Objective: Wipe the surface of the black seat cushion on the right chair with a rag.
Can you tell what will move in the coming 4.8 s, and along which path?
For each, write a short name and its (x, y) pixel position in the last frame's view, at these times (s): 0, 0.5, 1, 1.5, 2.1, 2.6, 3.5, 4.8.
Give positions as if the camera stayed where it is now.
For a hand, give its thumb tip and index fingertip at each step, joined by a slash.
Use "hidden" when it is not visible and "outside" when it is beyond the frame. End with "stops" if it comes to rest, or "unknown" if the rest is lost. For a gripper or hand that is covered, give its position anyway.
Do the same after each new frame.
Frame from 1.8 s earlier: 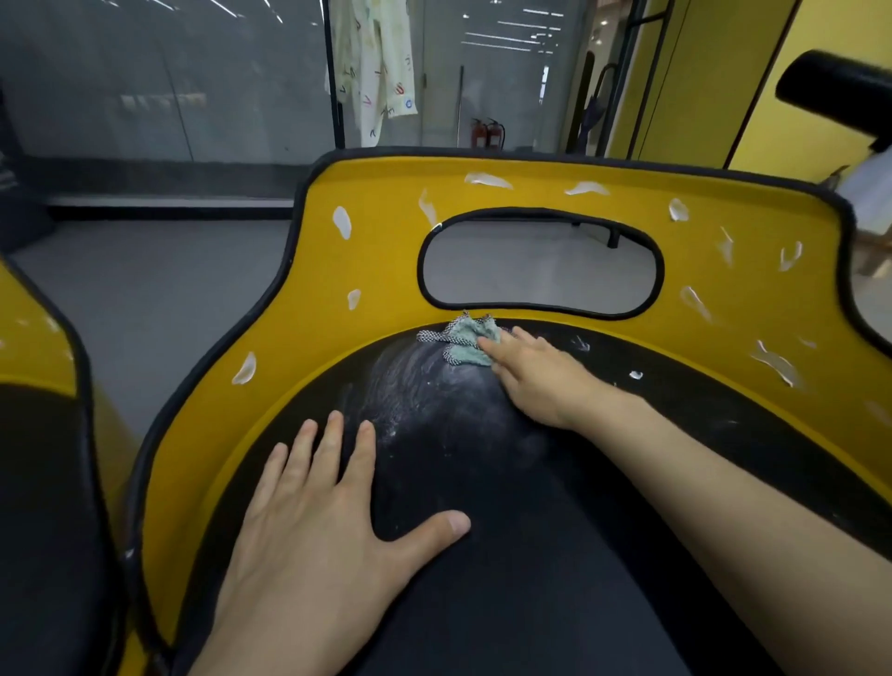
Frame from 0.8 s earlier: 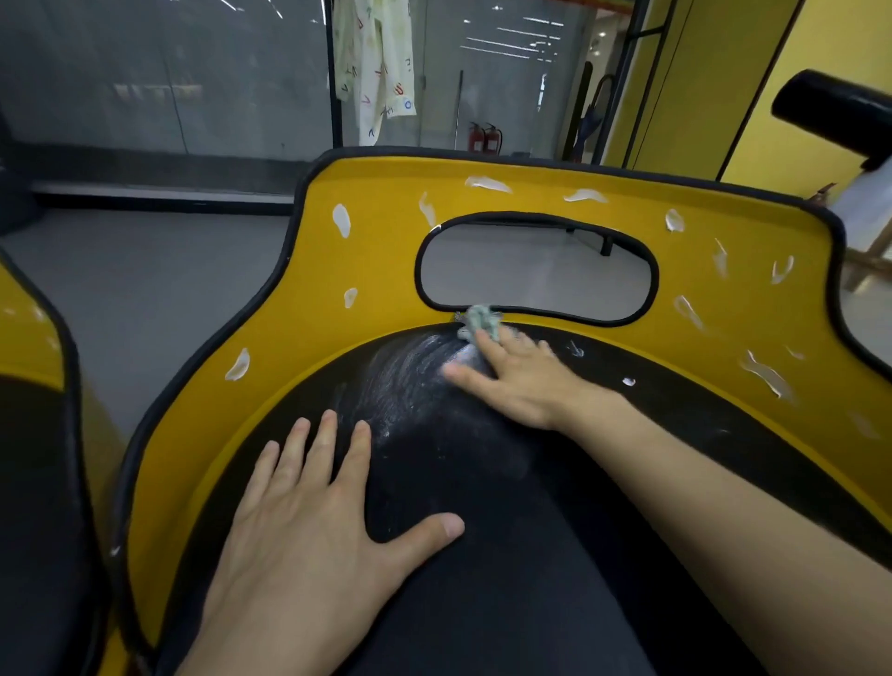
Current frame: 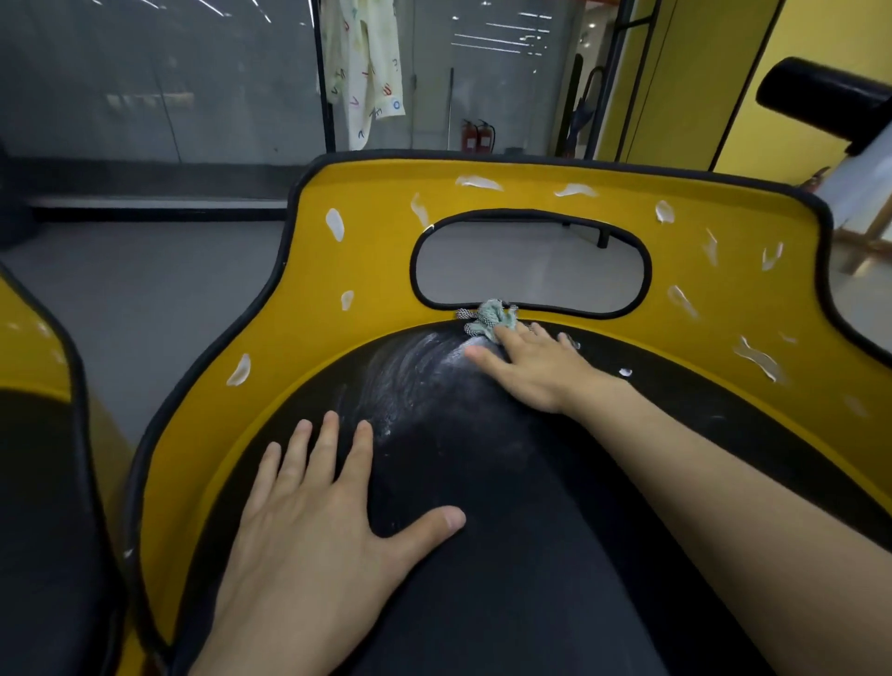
light green rag: (491, 322) (483, 316) (462, 332) (375, 390) (441, 429) (476, 414) (381, 449) (369, 415)
left hand: (466, 499)/(367, 393) (468, 499)/(368, 393) (465, 500)/(366, 393) (461, 499)/(365, 393) (440, 474)/(382, 400) (471, 386)/(474, 359) (431, 530)/(323, 406) (433, 527)/(310, 406)
right hand: (468, 347)/(493, 322) (467, 339)/(481, 323) (480, 337)/(479, 313) (423, 416)/(386, 382) (470, 427)/(458, 385) (499, 410)/(490, 336) (408, 464)/(372, 408) (372, 496)/(366, 409)

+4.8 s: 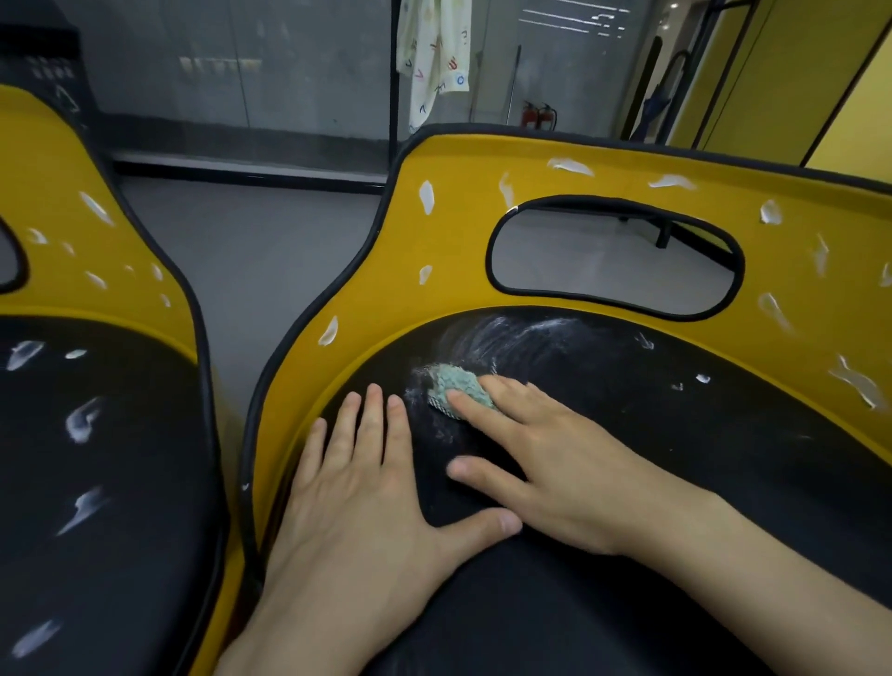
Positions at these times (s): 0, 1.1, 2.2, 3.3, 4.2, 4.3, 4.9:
light green rag: (457, 389) (475, 342) (547, 310) (484, 328) (466, 349) (460, 351) (516, 421)
right hand: (460, 467)/(449, 383) (514, 361)/(462, 336) (577, 332)/(534, 301) (477, 373)/(472, 328) (476, 355)/(471, 294) (452, 368)/(454, 307) (527, 445)/(509, 381)

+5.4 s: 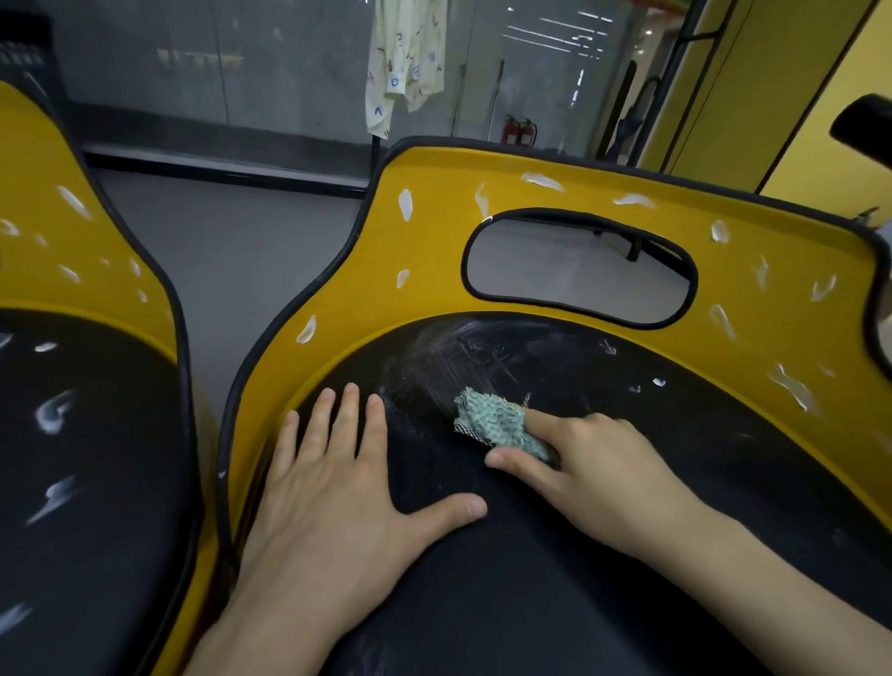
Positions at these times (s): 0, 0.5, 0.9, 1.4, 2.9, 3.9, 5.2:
light green rag: (493, 421) (466, 414) (467, 424) (457, 425) (419, 418) (419, 341) (657, 363)
left hand: (490, 490)/(376, 370) (486, 490)/(376, 369) (485, 491)/(374, 371) (487, 491)/(375, 369) (491, 504)/(372, 374) (494, 488)/(369, 373) (461, 487)/(355, 396)
right hand: (492, 455)/(518, 447) (470, 430)/(516, 437) (468, 451)/(463, 387) (458, 456)/(451, 391) (433, 436)/(435, 403) (426, 352)/(434, 325) (671, 369)/(681, 358)

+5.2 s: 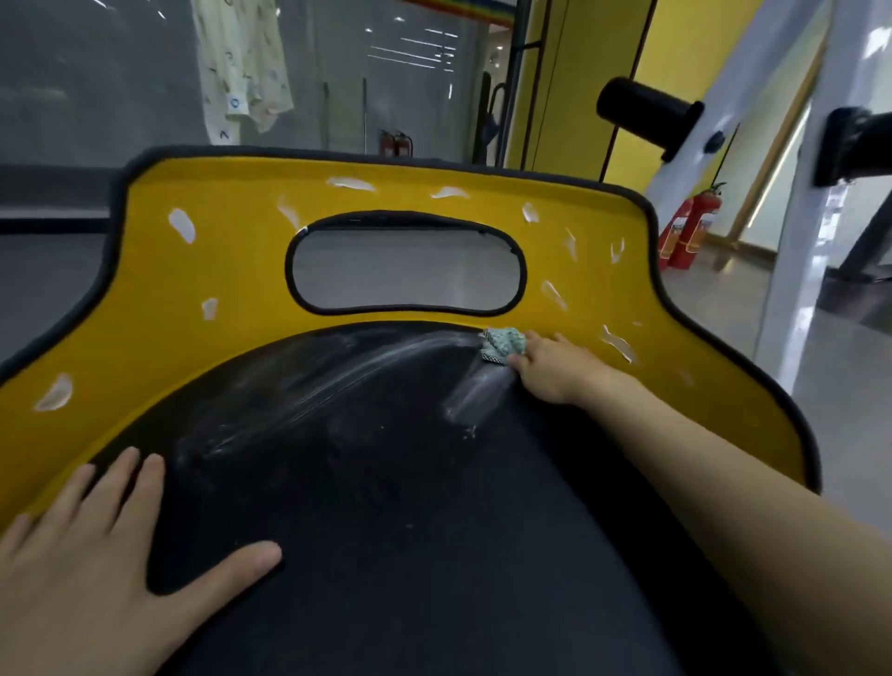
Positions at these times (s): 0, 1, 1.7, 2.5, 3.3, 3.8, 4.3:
light green rag: (503, 346) (469, 392) (547, 370) (406, 423) (403, 423) (449, 353) (459, 339)
left hand: (266, 535)/(151, 456) (398, 486)/(366, 394) (401, 494)/(362, 396) (405, 497)/(354, 402) (405, 499)/(350, 409) (399, 492)/(343, 396) (399, 502)/(343, 396)
right hand: (512, 349)/(525, 336) (483, 406)/(485, 378) (564, 380)/(571, 382) (423, 432)/(431, 423) (421, 435)/(442, 451) (460, 363)/(481, 381) (477, 350)/(494, 362)

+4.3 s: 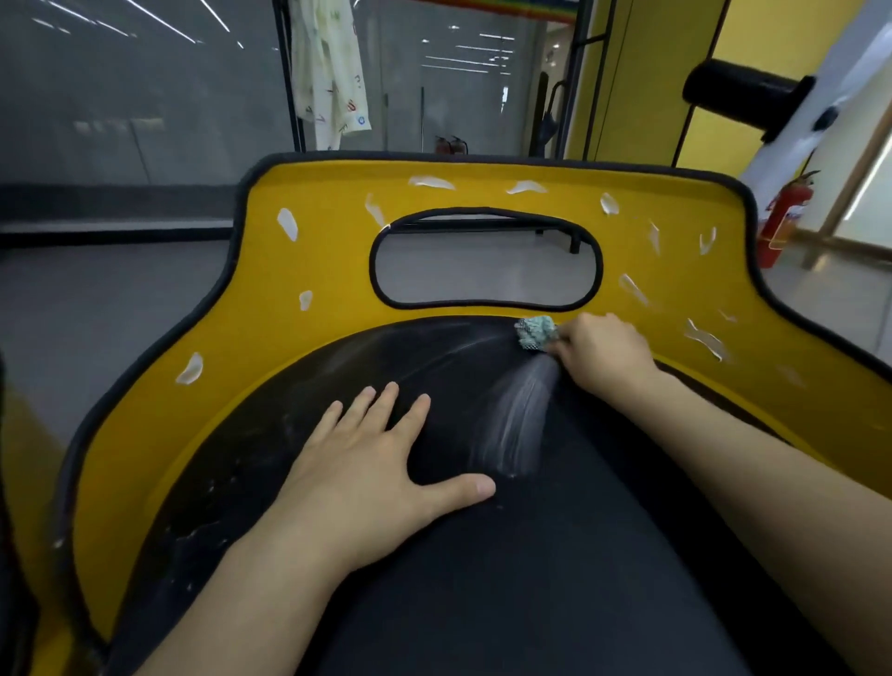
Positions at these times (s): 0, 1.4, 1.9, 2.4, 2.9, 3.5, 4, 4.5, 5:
light green rag: (537, 332) (419, 336) (335, 441) (317, 527) (355, 442) (328, 404) (443, 324) (169, 569) (200, 566)
left hand: (494, 481)/(430, 381) (468, 467)/(377, 377) (376, 559)/(267, 435) (352, 588)/(228, 459) (355, 589)/(229, 457) (393, 566)/(281, 435) (395, 561)/(278, 433) (407, 642)/(336, 496) outside
right hand: (555, 343)/(573, 356) (442, 340)/(448, 346) (357, 445)/(341, 430) (343, 525)/(320, 488) (383, 433)/(360, 412) (378, 399)/(355, 389) (474, 331)/(471, 326) (201, 534)/(143, 548) (229, 545)/(179, 551)

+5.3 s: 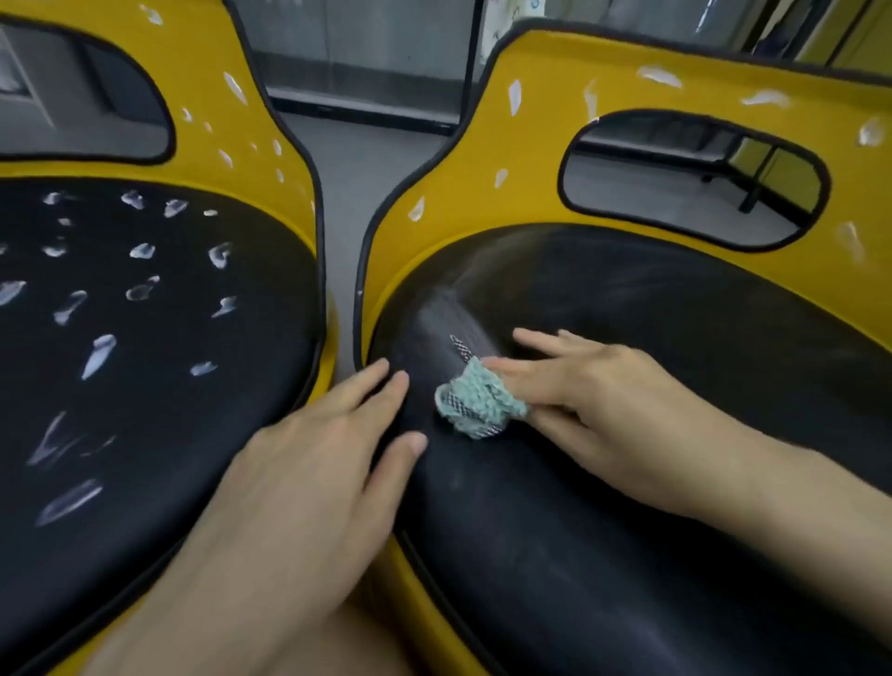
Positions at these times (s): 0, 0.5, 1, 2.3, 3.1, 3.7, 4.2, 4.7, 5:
light green rag: (478, 399) (454, 472) (454, 258) (694, 438) (830, 319) (882, 516) (632, 635) (665, 441) (589, 377)
left hand: (436, 425)/(430, 336) (420, 415)/(427, 338) (488, 395)/(452, 302) (606, 455)/(575, 351) (848, 495)/(813, 390) (854, 498)/(799, 393) (672, 487)/(665, 403) (626, 447)/(616, 363) (642, 440)/(603, 359)
right hand: (516, 400)/(472, 382) (505, 477)/(462, 451) (478, 270)/(486, 284) (729, 458)/(723, 428) (852, 339)/(857, 354) outside outside/(645, 580) (721, 442)/(683, 433) (643, 387)/(625, 383)

